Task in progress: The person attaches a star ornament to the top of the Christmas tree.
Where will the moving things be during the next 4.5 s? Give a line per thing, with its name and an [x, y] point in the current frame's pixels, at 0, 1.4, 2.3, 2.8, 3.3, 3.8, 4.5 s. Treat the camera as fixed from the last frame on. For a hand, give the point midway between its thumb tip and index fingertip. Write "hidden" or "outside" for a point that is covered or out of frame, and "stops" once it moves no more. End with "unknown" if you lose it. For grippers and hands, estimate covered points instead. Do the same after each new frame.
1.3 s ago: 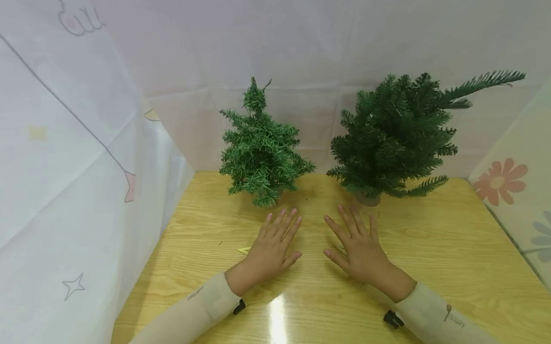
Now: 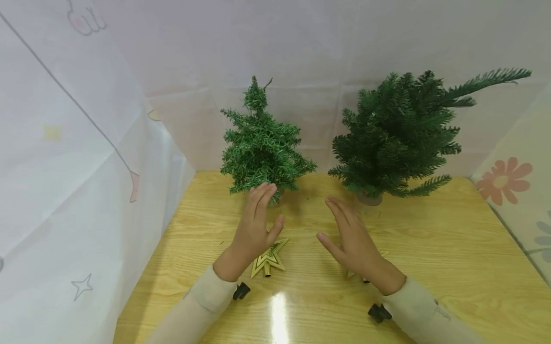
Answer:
left hand: [272, 202] [260, 182] stops
right hand: [315, 218] [300, 211] [279, 232] [275, 237] [274, 245] [272, 248] [274, 250]

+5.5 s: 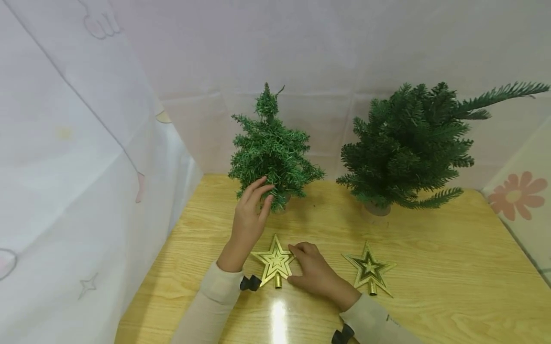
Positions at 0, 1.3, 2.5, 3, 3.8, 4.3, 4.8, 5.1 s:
gold star tree topper: [276, 261] [285, 252] [286, 253] [285, 252] [285, 252] [286, 249] [292, 243] [292, 241]
right hand: [281, 260] [285, 254] [287, 252] [286, 251] [287, 248] [290, 244] [295, 238] [296, 237]

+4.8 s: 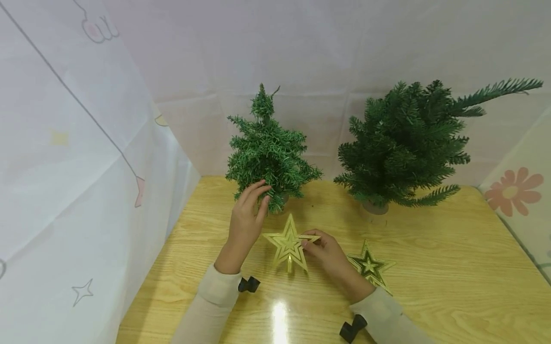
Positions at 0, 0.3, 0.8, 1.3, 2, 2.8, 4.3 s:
gold star tree topper: [290, 244] [291, 242] [294, 237] [298, 233] [302, 229] [305, 226] [305, 222]
right hand: [294, 239] [295, 238] [299, 233] [303, 230] [309, 227] [312, 225] [313, 223]

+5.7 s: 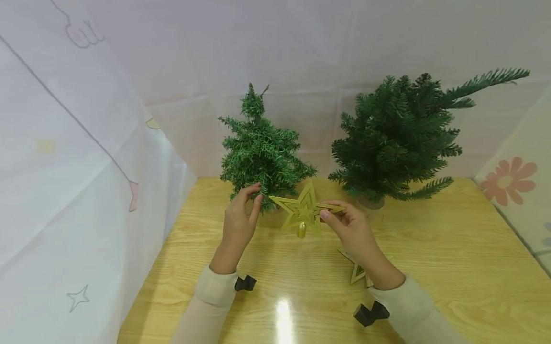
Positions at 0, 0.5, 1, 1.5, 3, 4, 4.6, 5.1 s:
gold star tree topper: [304, 210] [303, 205] [303, 199] [303, 199] [303, 191] [301, 182] [301, 176] [300, 173]
right hand: [313, 209] [312, 203] [312, 199] [312, 198] [313, 191] [312, 183] [312, 175] [310, 173]

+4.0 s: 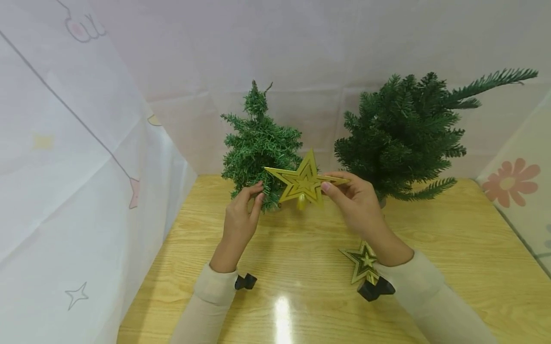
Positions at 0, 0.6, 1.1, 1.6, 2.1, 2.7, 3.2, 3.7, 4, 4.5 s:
gold star tree topper: [304, 182] [304, 175] [303, 172] [299, 167] [299, 167] [299, 162] [298, 156] [297, 151] [296, 147] [295, 144]
right hand: [315, 182] [315, 175] [313, 172] [310, 168] [310, 167] [309, 161] [309, 157] [307, 152] [306, 147] [305, 144]

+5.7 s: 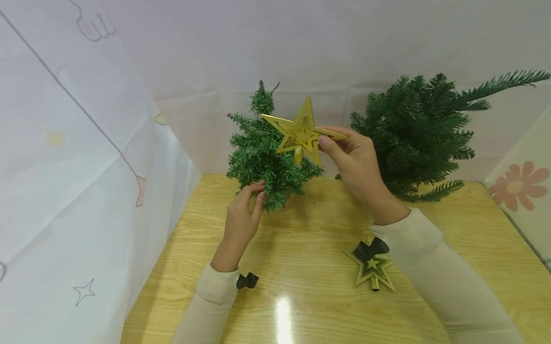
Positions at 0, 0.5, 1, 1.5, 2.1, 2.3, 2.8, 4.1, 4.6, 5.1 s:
gold star tree topper: [300, 133] [300, 130] [297, 125] [295, 118] [292, 116] [290, 117] [288, 115] [275, 111] [272, 105] [267, 98]
right hand: [311, 134] [310, 130] [308, 126] [306, 118] [302, 117] [300, 120] [298, 118] [285, 114] [283, 109] [277, 103]

